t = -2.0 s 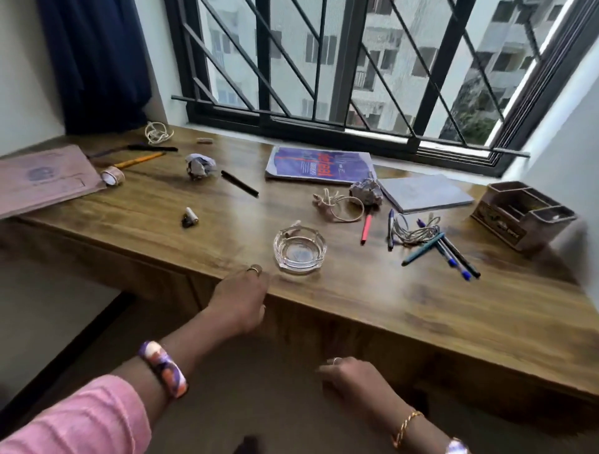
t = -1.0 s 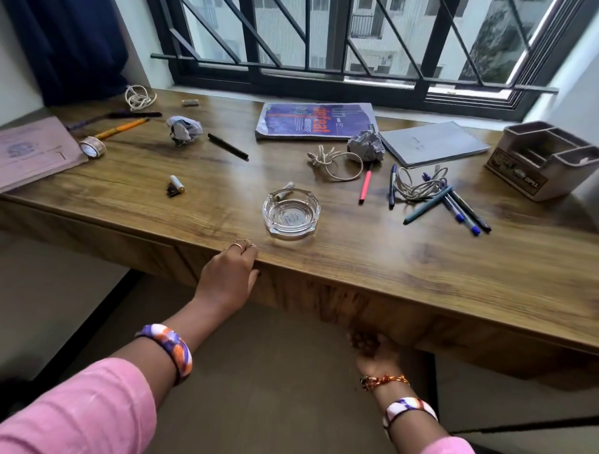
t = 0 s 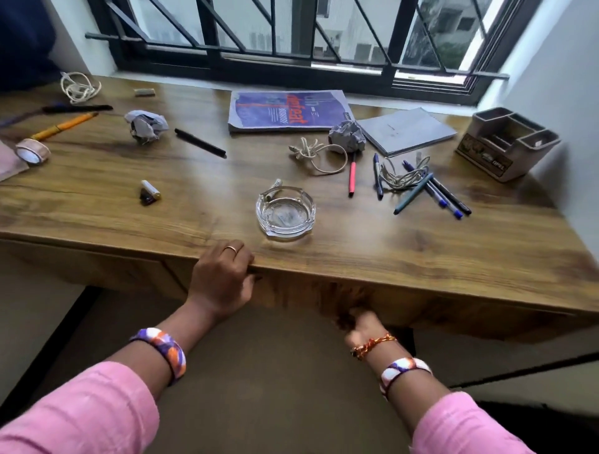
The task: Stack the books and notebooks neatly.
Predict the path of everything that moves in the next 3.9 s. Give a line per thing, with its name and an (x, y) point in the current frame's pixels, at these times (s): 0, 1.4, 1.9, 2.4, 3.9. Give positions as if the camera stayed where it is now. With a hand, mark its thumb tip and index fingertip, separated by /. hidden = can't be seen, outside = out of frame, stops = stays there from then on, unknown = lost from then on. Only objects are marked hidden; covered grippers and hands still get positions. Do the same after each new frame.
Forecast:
pink practical record book: (7, 161) outside outside outside hidden
purple 'undefeated' notebook: (290, 110) (290, 110) (290, 110) (290, 110) (304, 132)
left hand: (243, 293)/(244, 270) outside outside outside (244, 126)/(249, 118)
right hand: (342, 307)/(338, 298) outside outside outside (249, 136)/(249, 134)

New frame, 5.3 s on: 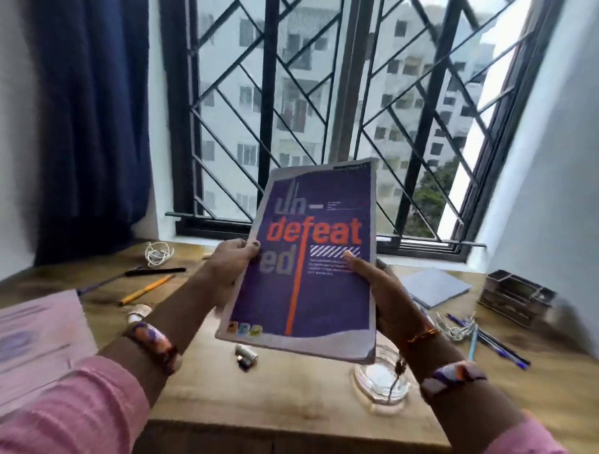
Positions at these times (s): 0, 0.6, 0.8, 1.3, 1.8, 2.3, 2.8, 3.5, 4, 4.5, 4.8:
pink practical record book: (33, 346) (33, 346) (33, 346) (33, 346) (33, 346) (33, 346) (33, 346) (24, 355) (163, 244) (284, 319) (279, 334)
purple 'undefeated' notebook: (307, 257) (350, 342) (329, 347) (286, 319) (271, 330) (261, 342) (265, 402) stops
black pen: hidden (274, 308) (272, 309) (235, 288) (222, 288) stops
left hand: (261, 241)/(269, 251) (267, 345)/(262, 318) (273, 362)/(265, 332) (243, 306)/(236, 306) (246, 350)/(239, 349) (240, 370)/(238, 343) (164, 380)/(175, 376) outside (47, 250)/(74, 258) (223, 320)/(229, 323) (226, 333)/(224, 334)
right hand: (343, 259)/(330, 250) (371, 332)/(362, 312) (354, 343)/(342, 323) (315, 328)/(306, 316) (298, 347)/(302, 318) (275, 401)/(282, 399) (227, 412)/(236, 384) (39, 352)/(40, 361) (192, 269)/(184, 274) (329, 336)/(321, 341) (322, 352)/(322, 354)

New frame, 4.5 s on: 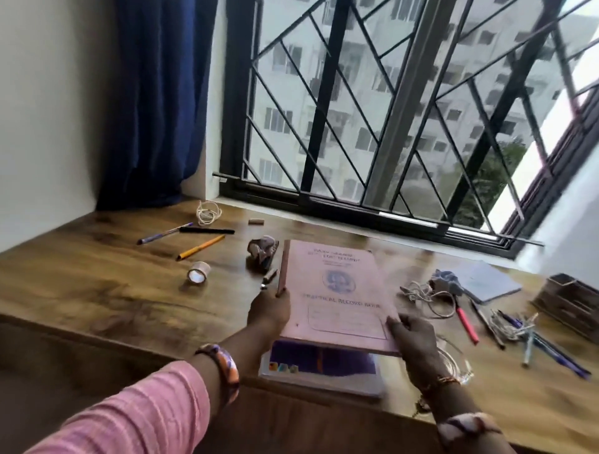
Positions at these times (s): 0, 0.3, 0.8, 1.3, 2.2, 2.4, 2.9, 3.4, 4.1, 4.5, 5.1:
pink practical record book: (337, 295) (328, 308) (326, 306) (325, 305) (339, 319) stops
white spiral notepad: (482, 281) (482, 281) (482, 281) (482, 281) (482, 281) (482, 281) (482, 281) (477, 281) (529, 177) (487, 156) (344, 277)
left hand: (284, 288)/(286, 291) (283, 301)/(278, 300) (275, 304)/(270, 293) (273, 304)/(269, 294) (295, 298)/(294, 286) (378, 280)/(380, 277) (484, 277)/(479, 272) (463, 294)/(454, 284) (478, 207)/(460, 192) (454, 183)/(446, 183) (298, 272)/(300, 265)
right hand: (389, 319)/(381, 323) (376, 332)/(373, 333) (374, 336)/(381, 326) (370, 332)/(375, 330) (375, 334)/(365, 325) (403, 292)/(392, 285) (513, 298)/(501, 294) (499, 276)/(505, 272) (546, 177)/(547, 170) (538, 118)/(579, 80) (358, 265)/(360, 267)

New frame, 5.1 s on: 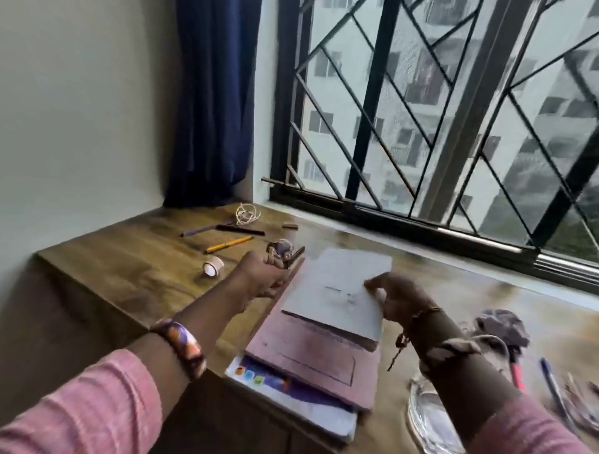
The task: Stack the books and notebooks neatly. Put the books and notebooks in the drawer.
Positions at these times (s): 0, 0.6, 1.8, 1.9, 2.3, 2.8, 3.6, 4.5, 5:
white spiral notepad: (339, 293) (309, 303) stops
left hand: (284, 278)/(283, 271) (285, 305)/(273, 299) outside/(284, 396) outside/(279, 401) outside outside unknown
right hand: (358, 281)/(359, 285) (329, 296)/(337, 294) outside/(351, 439) outside outside outside unknown

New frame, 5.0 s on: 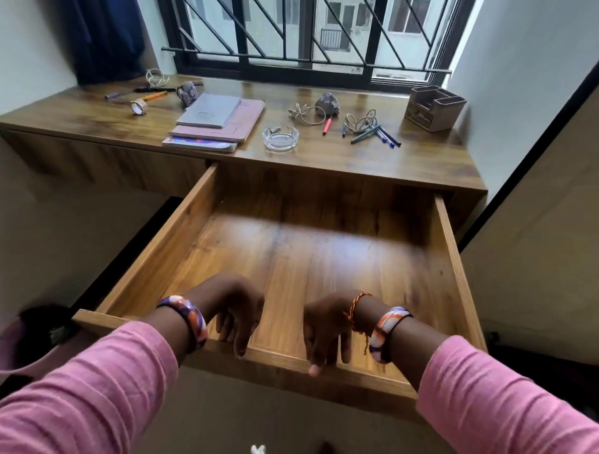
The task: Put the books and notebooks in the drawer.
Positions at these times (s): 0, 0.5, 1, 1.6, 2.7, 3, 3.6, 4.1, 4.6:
pink practical record book: (227, 121) (227, 121) (227, 121) (213, 125) (221, 202) (251, 249) (232, 266) (232, 274) (230, 272)
purple 'undefeated' notebook: (199, 143) (199, 143) (199, 143) (205, 157) (198, 257) (229, 297) (205, 327) (242, 219) (242, 219)
white spiral notepad: (210, 110) (210, 110) (210, 110) (194, 116) (193, 181) (222, 225) (208, 244) (193, 275) (188, 266)

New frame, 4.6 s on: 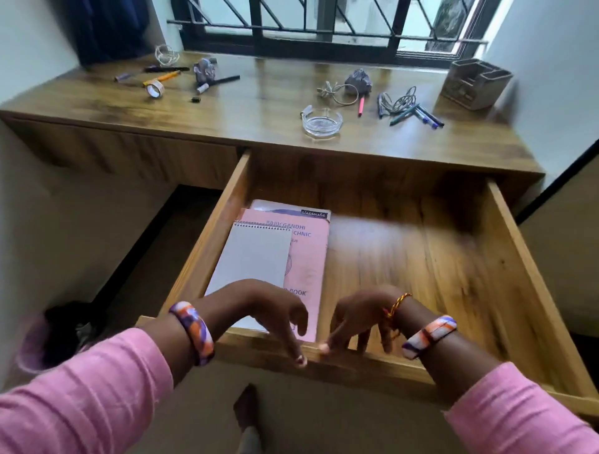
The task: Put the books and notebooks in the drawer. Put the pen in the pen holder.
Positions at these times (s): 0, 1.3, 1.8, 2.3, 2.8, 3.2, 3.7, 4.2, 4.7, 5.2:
wooden desk drawer: (351, 370) (351, 198) (350, 170) (353, 164) (353, 164) (353, 164) hidden hidden hidden hidden
white battery: (307, 111) (307, 111) (307, 111) (307, 111) (307, 111) (307, 110) (284, 89) (292, 106) (291, 115) (293, 114)
white battery: (202, 88) (202, 88) (202, 88) (202, 88) (202, 88) (202, 88) (202, 88) (218, 83) (235, 79) hidden
left hand: (309, 357)/(304, 332) (339, 199)/(349, 136) (330, 187)/(338, 163) (343, 148)/(341, 154) (341, 154)/(339, 150) (307, 103)/(304, 103) (282, 91)/(282, 92) (218, 80)/(212, 74) (236, 82)/(233, 83) (300, 98)/(300, 96)
right hand: (336, 344)/(347, 336) (366, 195)/(358, 166) (368, 184)/(366, 161) (367, 170)/(366, 147) (352, 156)/(361, 148) (331, 129)/(343, 124) (305, 93)/(308, 84) (291, 109)/(291, 104) (296, 114)/(291, 113) (321, 99)/(317, 89)

